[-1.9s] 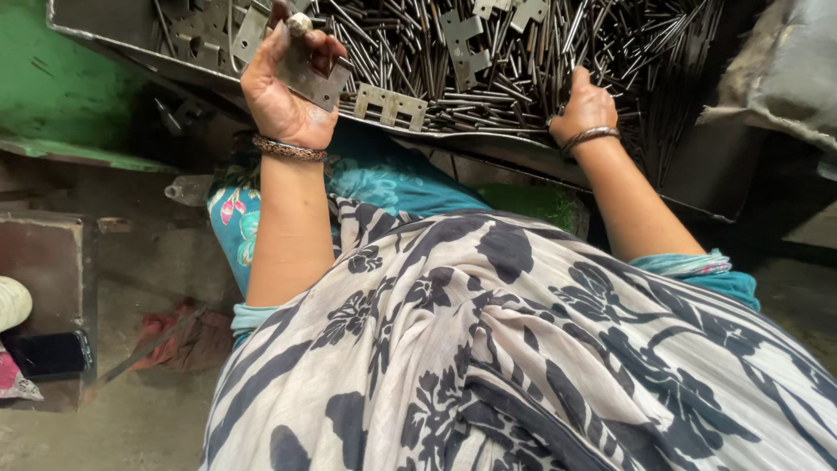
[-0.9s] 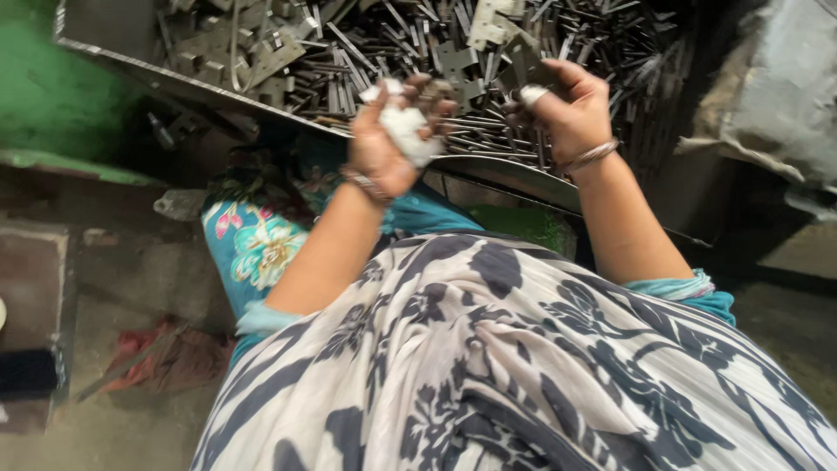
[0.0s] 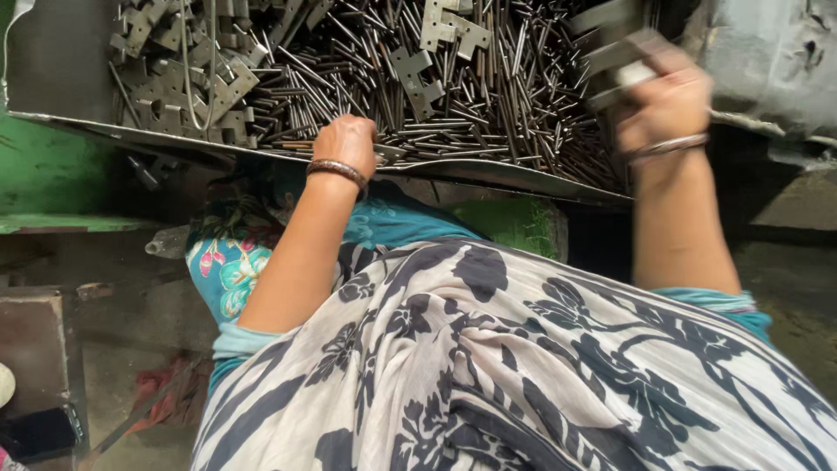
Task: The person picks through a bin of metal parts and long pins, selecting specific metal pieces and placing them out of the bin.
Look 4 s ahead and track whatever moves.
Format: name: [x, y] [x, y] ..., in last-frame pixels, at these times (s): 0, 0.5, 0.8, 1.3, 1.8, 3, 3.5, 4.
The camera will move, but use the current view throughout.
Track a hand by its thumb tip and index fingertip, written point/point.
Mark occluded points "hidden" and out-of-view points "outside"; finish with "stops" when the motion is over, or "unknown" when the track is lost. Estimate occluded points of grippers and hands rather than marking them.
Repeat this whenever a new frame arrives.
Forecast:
notched steel hinge plate: [382, 152] [331, 122] [264, 96] [361, 145] [302, 121] hidden hidden hidden
dark notched hinge plate: [416, 81] [416, 81] [392, 69] [407, 100] [466, 86] hidden hidden hidden
notched steel hinge plate: hidden hidden hidden hidden hidden hidden [283, 59] [342, 68]
notched steel hinge plate: [439, 22] [439, 22] [439, 22] [439, 22] [439, 22] [439, 22] [434, 26] [485, 76]
left hand: [370, 155]/[356, 137] [349, 126]/[345, 115] [217, 71]/[249, 75] [368, 147]/[370, 135] [325, 69]/[338, 69] [291, 101]/[240, 91] [244, 27]/[274, 30] [342, 84]/[335, 72]
right hand: [634, 65]/[641, 40] [692, 35]/[700, 2] [405, 89]/[414, 37] [435, 96]/[430, 71] [497, 94]/[500, 35] unknown

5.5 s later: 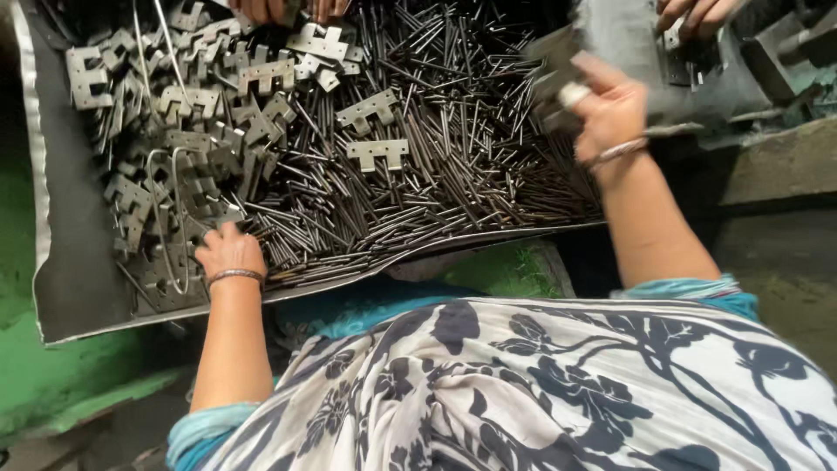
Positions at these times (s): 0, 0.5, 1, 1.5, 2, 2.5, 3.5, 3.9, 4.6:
shiny notched hinge plate: [378, 153] [378, 153] [375, 159] [429, 120] [401, 177] [369, 241] hidden hidden hidden
shiny notched hinge plate: [368, 111] [368, 111] [368, 111] [368, 111] [368, 111] [368, 111] [368, 111] [368, 111] [395, 116]
notched steel hinge plate: hidden [320, 232] [332, 224] [325, 179] [263, 269] [383, 214] hidden hidden hidden
notched steel hinge plate: hidden hidden hidden hidden hidden hidden [321, 240] [336, 251] [318, 233]
left hand: [250, 252]/[249, 247] [332, 246]/[306, 235] [336, 238]/[319, 223] [351, 179]/[346, 174] [256, 240]/[267, 234] [349, 190]/[394, 199] [317, 243]/[309, 231] [318, 229]/[325, 238] [292, 183]/[288, 187]
right hand: [567, 94]/[572, 62] [635, 77]/[641, 49] [399, 169]/[390, 133] [440, 119]/[439, 97] [434, 179]/[421, 175] [404, 236]/[378, 209] [688, 37]/[686, 2] [600, 61]/[598, 50] [405, 118]/[397, 107]

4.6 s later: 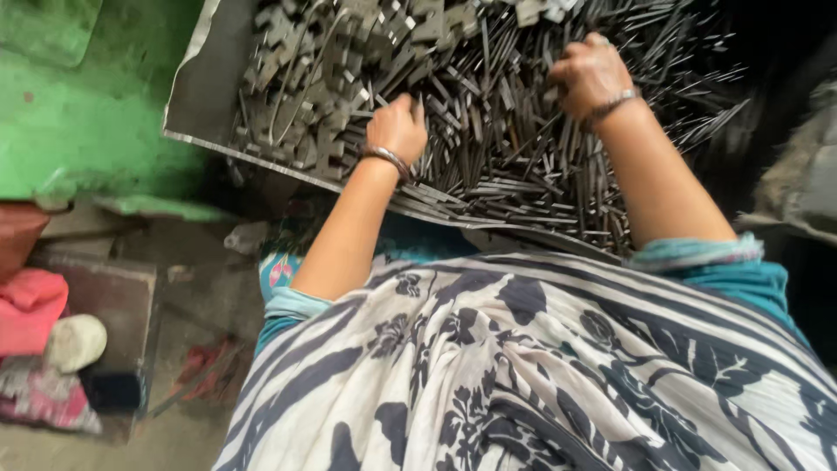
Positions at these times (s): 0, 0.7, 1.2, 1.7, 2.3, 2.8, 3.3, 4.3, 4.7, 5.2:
shiny notched hinge plate: [560, 86] [627, 111] [491, 158] [734, 123] [828, 119] outside hidden hidden hidden hidden
notched steel hinge plate: [425, 167] [416, 144] [483, 157] [730, 135] [821, 127] outside hidden hidden hidden hidden
notched steel hinge plate: hidden hidden hidden hidden [326, 130] [343, 118] [364, 104] [389, 105] [464, 145] [689, 101]
notched steel hinge plate: hidden hidden hidden hidden hidden hidden hidden [560, 120] [481, 170] [694, 77]
left hand: [419, 109]/[411, 111] [418, 113]/[426, 117] [467, 150]/[486, 151] [348, 161]/[329, 144] [348, 157]/[296, 124] [357, 159]/[343, 133] [378, 114]/[373, 109] [404, 74]/[416, 81] [469, 122]/[494, 129] [344, 127]/[320, 121]
right hand: [552, 95]/[551, 80] [613, 139]/[620, 108] [518, 185]/[509, 149] [740, 156]/[732, 114] unknown

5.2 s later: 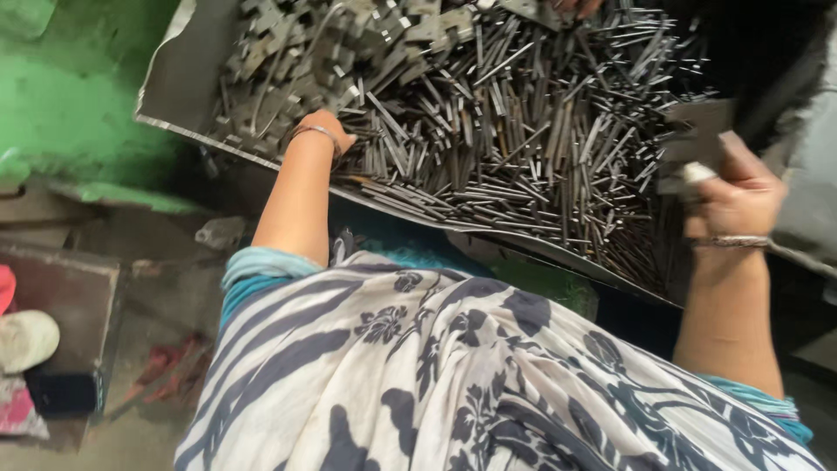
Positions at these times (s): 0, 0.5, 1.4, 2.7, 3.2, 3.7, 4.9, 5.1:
notched steel hinge plate: hidden [350, 122] hidden [579, 155] hidden hidden hidden hidden
left hand: [353, 139]/[329, 130] [375, 127]/[343, 125] [420, 177]/[425, 166] [457, 183]/[475, 174] [238, 208]/[260, 198] [222, 237]/[248, 228] [152, 278]/[183, 250] [171, 276]/[203, 244]
right hand: [699, 171]/[719, 136] outside unknown

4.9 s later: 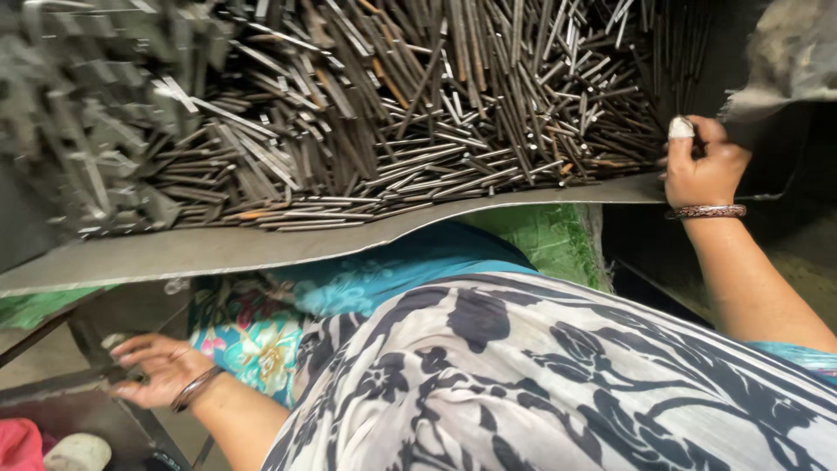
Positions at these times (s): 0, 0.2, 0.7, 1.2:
left hand: [107, 387]/[116, 347] [127, 370]/[135, 326] [152, 294]/[155, 270] [129, 317]/[141, 292]
right hand: [680, 130]/[678, 127] [695, 118]/[692, 125] [792, 160]/[796, 156] [433, 180]/[428, 149]

